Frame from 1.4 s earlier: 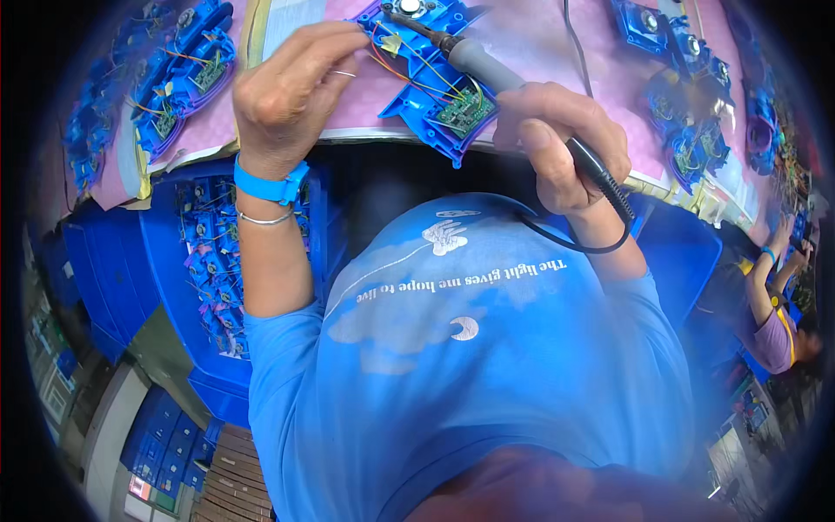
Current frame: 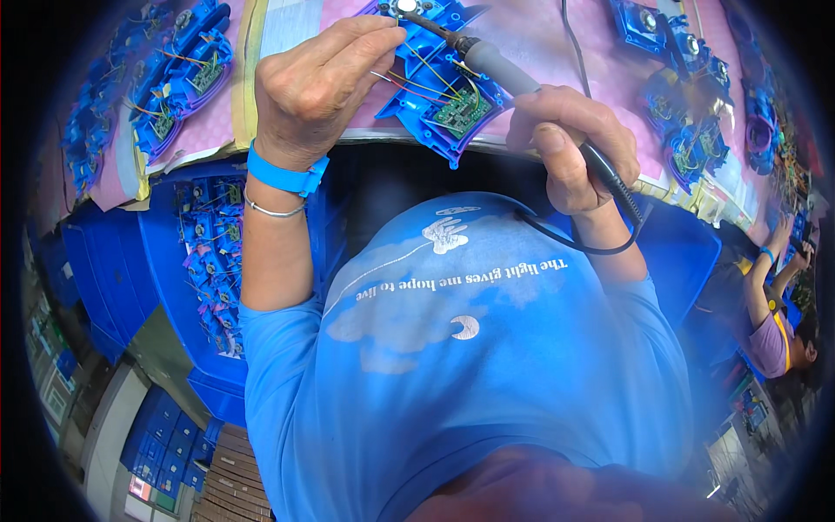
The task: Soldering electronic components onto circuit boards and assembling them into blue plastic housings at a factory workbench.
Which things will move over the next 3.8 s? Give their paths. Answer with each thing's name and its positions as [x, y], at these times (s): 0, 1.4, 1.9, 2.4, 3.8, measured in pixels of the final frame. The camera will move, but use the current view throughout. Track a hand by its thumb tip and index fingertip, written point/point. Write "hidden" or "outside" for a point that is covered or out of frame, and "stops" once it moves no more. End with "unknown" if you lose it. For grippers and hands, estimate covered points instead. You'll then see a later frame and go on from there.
soldering iron with grey grip: [506, 76] [566, 44] [588, 59] [644, 92] [699, 90]
blue housing half with circuit board: [446, 110] [446, 110] [446, 110] [450, 98] [222, 72]
blue housing half with speaker: [414, 18] [414, 18] [414, 18] [408, 16] [234, 11]
left hand: [389, 49]/[400, 31] [390, 42]/[398, 30] [358, 62]/[361, 49] [390, 93]/[420, 68] [602, 37]/[604, 20]
right hand: [541, 132]/[522, 97] [641, 88]/[600, 50] [657, 115]/[617, 75] [690, 154]/[659, 106] [629, 96]/[685, 90]

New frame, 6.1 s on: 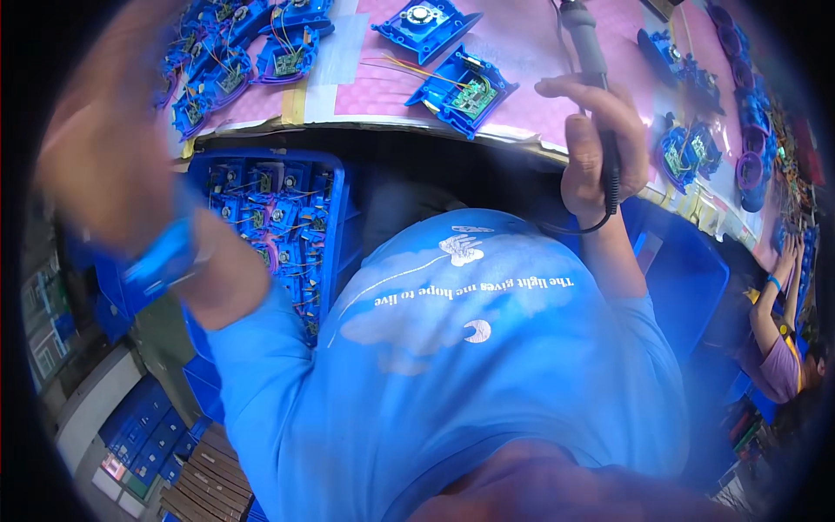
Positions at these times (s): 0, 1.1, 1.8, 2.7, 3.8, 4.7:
soldering iron with grey grip: [591, 63] [490, 71] [487, 69] [488, 66] [467, 55] [476, 56]
strand of solder wire: hidden [392, 48] [394, 48] [396, 48] [385, 49] [405, 69]
right hand: [562, 113]/[574, 88] [516, 114]/[504, 92] [511, 105]/[498, 85] [512, 102]/[500, 89] [502, 81]/[488, 68] [512, 84]/[496, 69]

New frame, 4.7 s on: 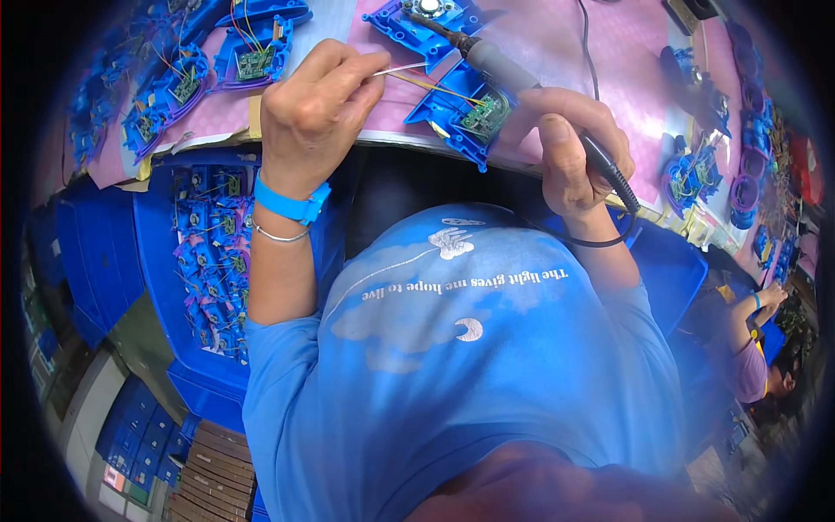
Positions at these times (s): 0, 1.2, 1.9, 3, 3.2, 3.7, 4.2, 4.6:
soldering iron with grey grip: [505, 73] [497, 69] [507, 74] [555, 82] [552, 86] [528, 77] [522, 73] [532, 74]
strand of solder wire: [401, 68] [407, 65] [408, 60] [415, 88] [437, 117] [438, 69] [437, 62] [437, 62]
left hand: [376, 75]/[383, 55] [386, 53]/[394, 33] [381, 55]/[389, 38] [386, 78]/[395, 60] [398, 76]/[411, 60] [413, 50]/[425, 32] stops
right hand: [546, 117]/[528, 94] [533, 108]/[516, 90] [548, 123]/[529, 97] [577, 154]/[557, 114] [591, 154]/[560, 110] [574, 127]/[546, 99] [567, 122]/[537, 96] [574, 131]/[538, 101]

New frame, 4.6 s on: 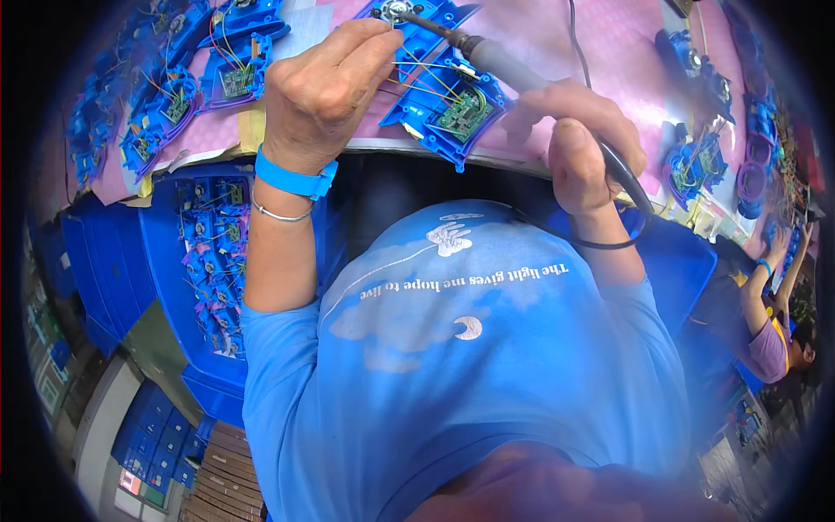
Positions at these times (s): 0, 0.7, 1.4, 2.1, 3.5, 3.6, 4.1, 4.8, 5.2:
soldering iron with grey grip: [510, 69] [522, 69] [578, 108] [716, 200] [668, 142] [650, 112] [545, 54] [543, 63] [624, 96]
blue housing half with circuit board: [446, 111] [446, 111] [446, 111] [293, 53] [305, 55] stops
blue housing half with speaker: [410, 23] [410, 23] [410, 23] outside stops
blue housing half with circuit board: [686, 171] [686, 171] [686, 171] [686, 171] [598, 149] [567, 134] [462, 113] [474, 113] [479, 115]
blue housing half with speaker: hidden hidden hidden hidden outside outside [457, 1] [479, 22] [475, 20]
left hand: [389, 55]/[397, 37] [390, 50]/[399, 32] [367, 131]/[363, 95] [233, 22]/outside outside outside [456, 26]/[443, 13] [450, 78]/[440, 39] [454, 55]/[444, 42]
right hand: [558, 127]/[520, 97] [575, 136]/[537, 93] [618, 173]/[589, 134] [711, 184]/[719, 171] [624, 149]/[659, 150] [599, 130]/[635, 125] [507, 99]/[521, 73] [504, 110]/[522, 92] [563, 151]/[597, 118]

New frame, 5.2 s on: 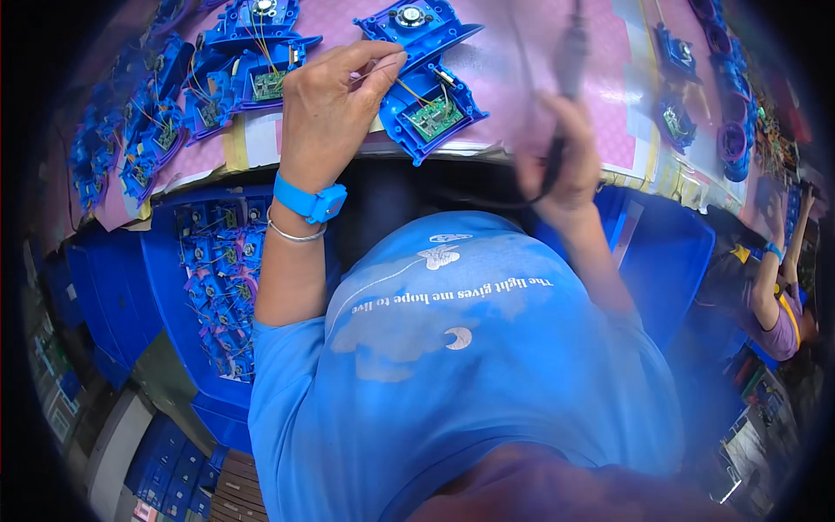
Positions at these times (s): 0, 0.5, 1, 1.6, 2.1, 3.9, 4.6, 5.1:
soldering iron with grey grip: [570, 72] [518, 65] [525, 50] [508, 67] [495, 73] [456, 76] stops
strand of solder wire: hidden hidden hidden hidden [359, 38] [353, 54] [367, 76] [377, 93]
blue housing half with speaker: [415, 29] [404, 37] [400, 36] [391, 37] stops
left hand: [400, 63]/[392, 53] [395, 86]/[377, 46] [388, 49]/[373, 24] [310, 40]/[302, 11] [345, 67]/[339, 54] [339, 77]/[340, 65] [345, 88]/[344, 71] [357, 100]/[361, 82]
right hand: [524, 138]/[544, 96] [485, 122]/[501, 93] [489, 92]/[507, 62] [525, 128]/[515, 94] [529, 131]/[511, 99] [493, 116]/[475, 97] stops

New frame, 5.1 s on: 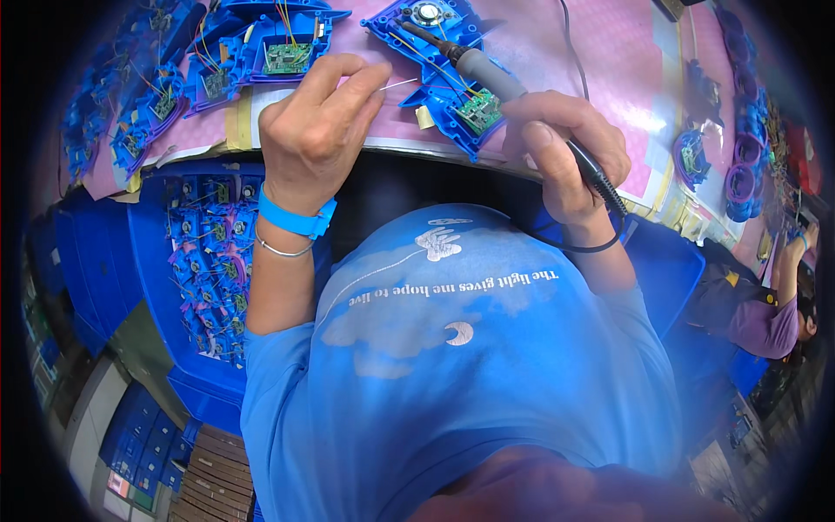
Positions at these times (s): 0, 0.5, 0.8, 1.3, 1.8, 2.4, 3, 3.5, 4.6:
soldering iron with grey grip: [494, 78] [498, 75] [492, 78] [491, 79] [508, 77] [513, 78] [525, 77] [495, 79] [491, 82]
strand of solder wire: [399, 84] [411, 59] [408, 59] [408, 58] [407, 58] [404, 57] [388, 51] [406, 58] [405, 69]
left hand: [376, 88]/[384, 70] [383, 64]/[393, 44] [379, 62]/[390, 47] [380, 63]/[388, 48] [380, 62]/[388, 46] [376, 61]/[390, 43] [376, 51]/[394, 36] [384, 61]/[387, 45] [384, 67]/[384, 54]
right hand: [523, 127]/[510, 109] [537, 126]/[518, 99] [531, 128]/[512, 104] [530, 127]/[511, 105] [547, 137]/[530, 106] [543, 135]/[533, 112] [565, 139]/[545, 108] [530, 127]/[511, 104] [529, 136]/[509, 112]

